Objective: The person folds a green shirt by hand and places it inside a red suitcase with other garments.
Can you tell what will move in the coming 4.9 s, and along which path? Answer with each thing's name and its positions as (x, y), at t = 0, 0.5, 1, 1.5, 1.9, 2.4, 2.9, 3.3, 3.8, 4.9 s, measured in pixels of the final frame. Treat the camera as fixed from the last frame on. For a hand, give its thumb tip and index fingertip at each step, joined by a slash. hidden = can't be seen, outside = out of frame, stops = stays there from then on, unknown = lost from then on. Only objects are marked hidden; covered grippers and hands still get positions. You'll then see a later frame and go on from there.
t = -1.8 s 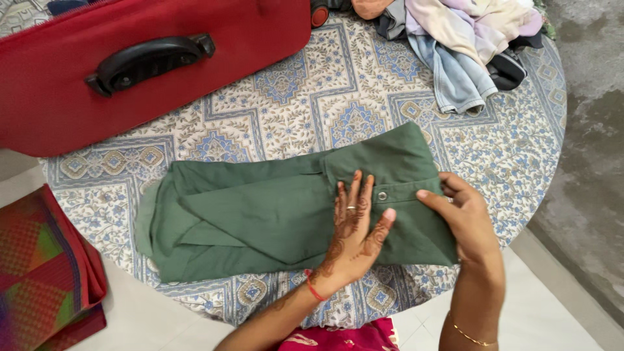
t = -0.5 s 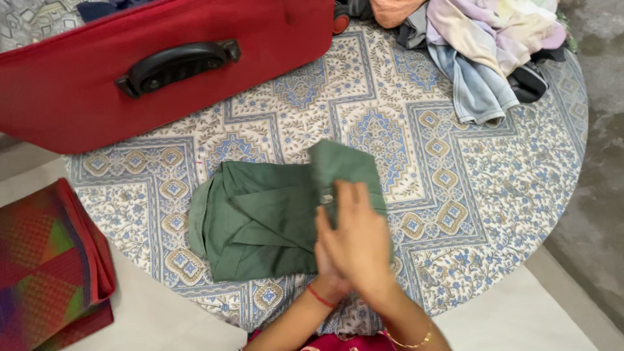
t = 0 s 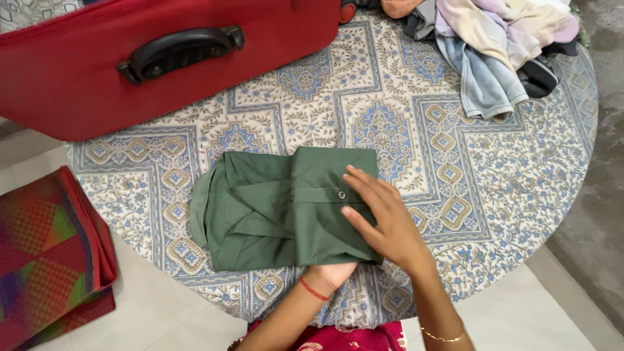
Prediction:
green collared shirt: (291, 208) (287, 208) (288, 209) (286, 207) (290, 210) (342, 209) (348, 217) (349, 214) stops
left hand: (323, 214)/(347, 199) (266, 220)/(295, 221) (293, 237)/(296, 218) (314, 215)/(301, 180) (313, 213)/(285, 177) (443, 230)/(428, 173) (432, 168)/(424, 139) (446, 165)/(436, 148) (440, 154)/(435, 150) (441, 164)/(421, 166)
right hand: (346, 213)/(347, 176) (330, 238)/(333, 192) (326, 258)/(328, 204) (326, 259)/(326, 207) (328, 280)/(338, 214) (449, 232)/(463, 218) (485, 268)/(512, 256) (480, 268)/(472, 249) (485, 260)/(479, 252) (478, 240)/(464, 244)

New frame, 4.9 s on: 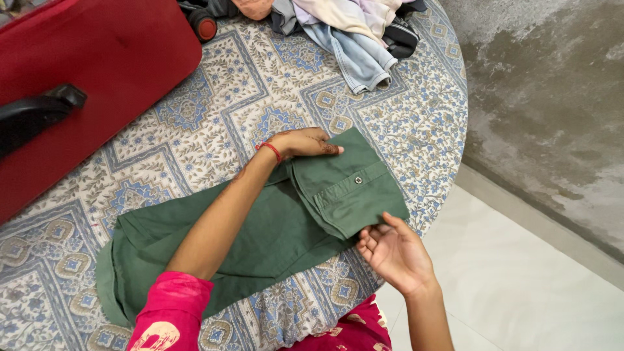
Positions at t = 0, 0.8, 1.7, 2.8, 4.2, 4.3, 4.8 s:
left hand: (341, 151)/(328, 157) (359, 155)/(349, 158) (375, 142)/(371, 146) (346, 138)/(343, 142) (362, 198)/(341, 160) (370, 206)/(343, 169) (354, 197)/(334, 177)
right hand: (388, 214)/(378, 222) (390, 216)/(375, 210) (387, 208)/(383, 198) (392, 238)/(406, 224) (361, 186)/(366, 157) (383, 177)/(381, 153) (388, 171)/(392, 167)

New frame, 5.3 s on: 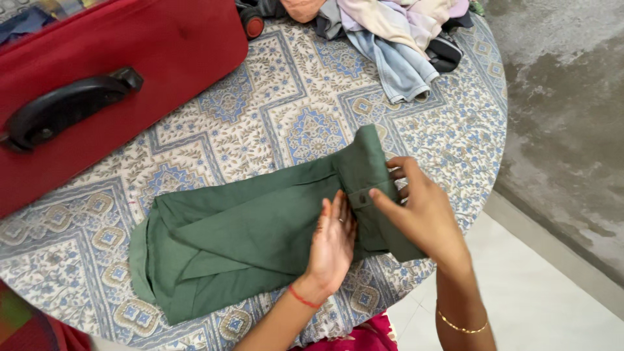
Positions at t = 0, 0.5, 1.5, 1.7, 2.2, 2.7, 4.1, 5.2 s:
green collared shirt: (275, 229) (253, 237) (243, 237) (241, 236) (235, 237) (237, 236) (186, 246) (153, 264)
left hand: (324, 202)/(345, 190) (287, 218)/(322, 206) (294, 268)/(272, 237) (287, 271)/(259, 238) (290, 269)/(258, 231) (303, 262)/(266, 222) (182, 276)/(207, 248) (98, 319)/(82, 289)
right hand: (373, 193)/(390, 164) (325, 221)/(319, 182) (293, 240)/(295, 196) (291, 243)/(292, 196) (275, 257)/(267, 217) (339, 217)/(349, 193) (221, 277)/(197, 229) (174, 306)/(145, 262)

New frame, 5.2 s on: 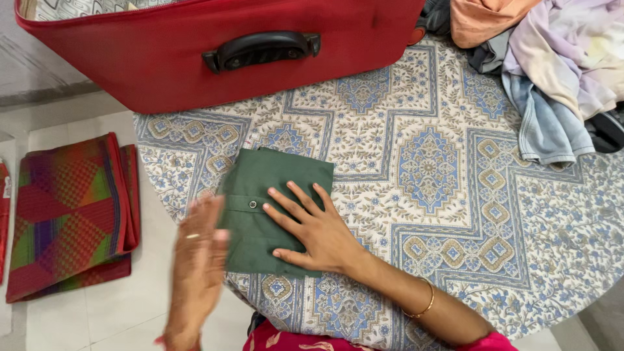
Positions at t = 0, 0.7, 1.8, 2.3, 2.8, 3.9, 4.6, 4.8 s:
green collared shirt: (273, 211) (275, 213) (307, 158) (398, 176) (393, 190) (389, 183) stops
left hand: (223, 234)/(220, 204) (258, 218)/(253, 186) (209, 179)/(233, 155) (350, 147)/(348, 125) (324, 173)/(313, 159) (345, 160)/(330, 138) (345, 211)/(335, 183) (342, 214)/(328, 187)
right hand: (275, 254)/(267, 206) (336, 255)/(289, 234) (368, 146)/(359, 142) (444, 202)/(424, 190) (474, 228)/(487, 209) (437, 171)/(451, 169) (446, 200)/(454, 187) (448, 201)/(460, 186)

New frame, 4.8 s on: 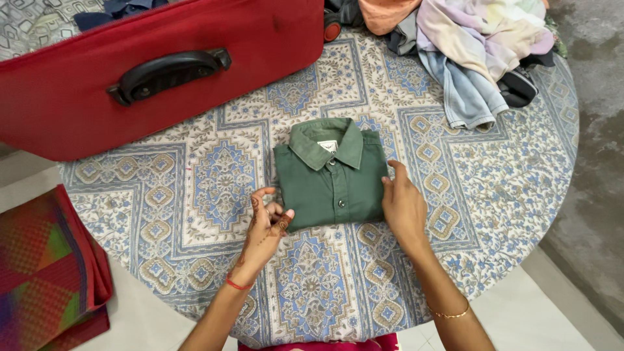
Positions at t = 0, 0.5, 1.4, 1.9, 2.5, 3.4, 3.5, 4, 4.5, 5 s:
green collared shirt: (330, 176) (333, 179) (332, 174) (328, 173) (327, 171) (336, 174) (338, 173) (320, 154) (124, 39) (56, 2)
left hand: (292, 213)/(274, 190) (293, 217)/(268, 185) (285, 214)/(274, 192) (323, 157)/(299, 134) (325, 159)/(302, 135) (283, 182)/(278, 173) (288, 182)/(288, 171) (258, 160)/(257, 139) outside/(22, 21) outside
right hand: (386, 178)/(393, 161) (288, 155)/(288, 140) (273, 139)/(266, 131) (339, 150)/(348, 126) (333, 152)/(342, 128) (381, 159)/(378, 163) (386, 161)/(382, 158) (376, 140)/(371, 120) (241, 7)/(220, 2) outside

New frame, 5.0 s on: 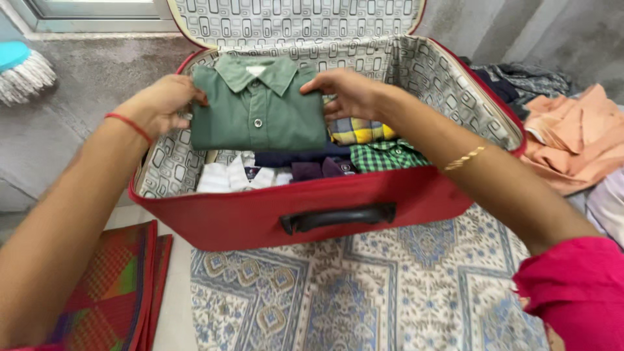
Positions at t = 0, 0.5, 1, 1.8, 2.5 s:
green collared shirt: (257, 107) (238, 122) (240, 122) stops
left hand: (202, 94)/(205, 95) (207, 116)/(204, 118) (207, 119)/(191, 108) (237, 130)/(234, 129) (240, 166)/(240, 153)
right hand: (311, 83)/(300, 92) (272, 108)/(268, 106) (275, 115)/(269, 103) (267, 130)/(269, 120) (293, 156)/(282, 159)

